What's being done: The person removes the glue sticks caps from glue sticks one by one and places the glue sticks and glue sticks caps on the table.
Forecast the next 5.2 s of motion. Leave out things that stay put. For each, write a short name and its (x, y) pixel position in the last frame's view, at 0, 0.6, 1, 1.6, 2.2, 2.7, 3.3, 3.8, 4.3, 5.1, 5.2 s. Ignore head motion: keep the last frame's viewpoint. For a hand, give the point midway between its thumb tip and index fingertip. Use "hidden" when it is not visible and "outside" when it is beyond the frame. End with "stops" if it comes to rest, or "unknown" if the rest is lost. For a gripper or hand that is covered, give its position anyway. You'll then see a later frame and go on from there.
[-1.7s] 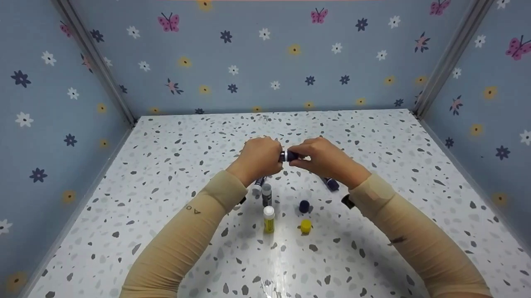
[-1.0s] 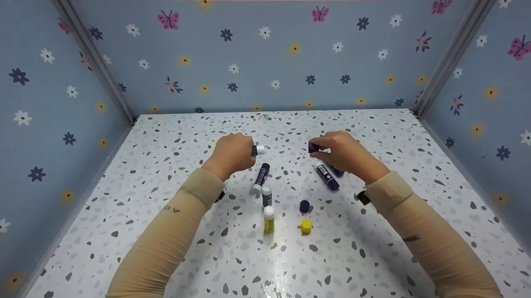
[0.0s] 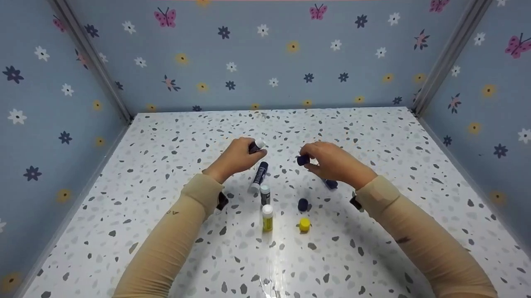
navy glue stick: (255, 147) (257, 149) (258, 152) (266, 166) (265, 174) (265, 178) stops
navy glue stick cap: (303, 160) (300, 178) (301, 186) stops
left hand: (254, 151) (253, 150) (256, 153) (262, 164) (261, 174) (261, 179) (257, 176) (251, 163) (252, 170) stops
right hand: (296, 159) (293, 177) (294, 185) (294, 189) (295, 188) (295, 189) (294, 188) (295, 182) (295, 176) (298, 171) (299, 170)

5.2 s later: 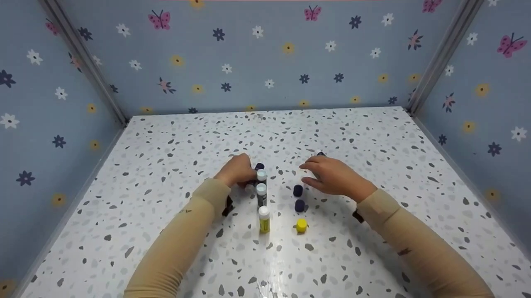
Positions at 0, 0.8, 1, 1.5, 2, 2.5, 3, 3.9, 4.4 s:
navy glue stick: (255, 177) (244, 151) (247, 147) (259, 145) (273, 147) (283, 150) (281, 150) (279, 148) (277, 148)
navy glue stick cap: (260, 166) (249, 144) (254, 140) (271, 142) (286, 146) (293, 149) (291, 149) (289, 148) (286, 147)
left hand: (249, 174) (236, 153) (240, 146) (251, 141) (264, 141) (274, 141) (270, 146) (267, 145) (265, 145)
right hand: (295, 171) (303, 157) (302, 151) (294, 144) (286, 146) (285, 147) (282, 148) (279, 148) (277, 147)

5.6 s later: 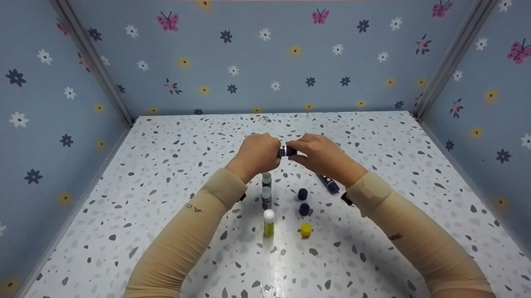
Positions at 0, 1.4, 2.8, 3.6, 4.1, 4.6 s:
navy glue stick: (280, 151) (254, 147) (257, 152) (267, 159) (266, 166) (266, 169)
navy glue stick cap: (291, 151) (304, 155) (301, 180) stops
left hand: (269, 150) (253, 151) (255, 152) (264, 159) (262, 167) (261, 171)
right hand: (282, 150) (297, 152) (296, 178) stops

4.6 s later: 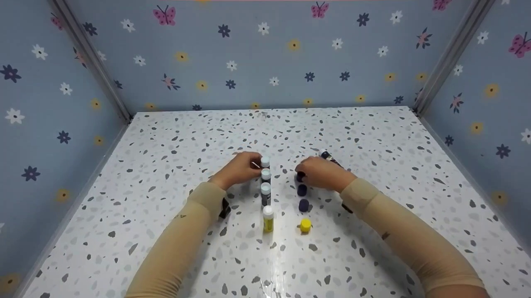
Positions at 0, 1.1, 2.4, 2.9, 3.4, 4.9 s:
navy glue stick: (323, 173) (323, 173) (322, 159) (309, 141) (292, 137) (282, 139)
navy glue stick cap: (333, 183) (333, 183) hidden (321, 143) (308, 137) (293, 139)
left hand: (260, 167) (242, 154) (238, 142) (253, 122) (271, 128) (267, 138)
right hand: (296, 176) (318, 165) (323, 164) (315, 144) (299, 137) (281, 138)

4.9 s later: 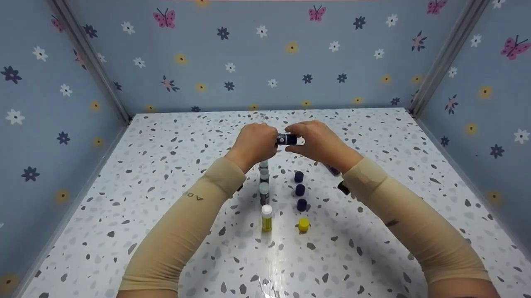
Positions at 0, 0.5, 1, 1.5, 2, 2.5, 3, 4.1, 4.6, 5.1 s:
navy glue stick: (280, 139) (279, 141) (278, 142) (261, 140) (256, 138) (252, 131) (252, 132) (248, 133) (250, 136) (260, 145)
navy glue stick cap: (291, 139) (290, 140) (290, 141) (306, 137) (306, 136) (304, 129) (299, 141) (297, 163) stops
left hand: (266, 138) (264, 140) (264, 142) (247, 141) (244, 140) (250, 138) (253, 137) (246, 134) (250, 130) (257, 141)
right hand: (279, 138) (278, 141) (277, 140) (293, 136) (294, 135) (293, 127) (293, 139) (292, 162) stops

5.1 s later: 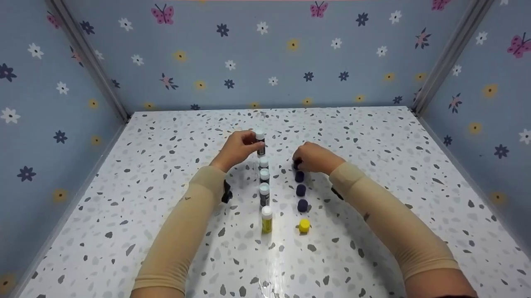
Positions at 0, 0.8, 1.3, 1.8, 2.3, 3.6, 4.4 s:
capped navy glue stick: (332, 166) (332, 166) (332, 166) (332, 166) (332, 166) (324, 144) (302, 135)
left hand: (257, 141) (259, 152) (257, 154) (248, 148) (231, 150) (231, 134) (266, 130)
right hand: (293, 163) (293, 163) (294, 163) (297, 152) (319, 147) (323, 147) (300, 133)

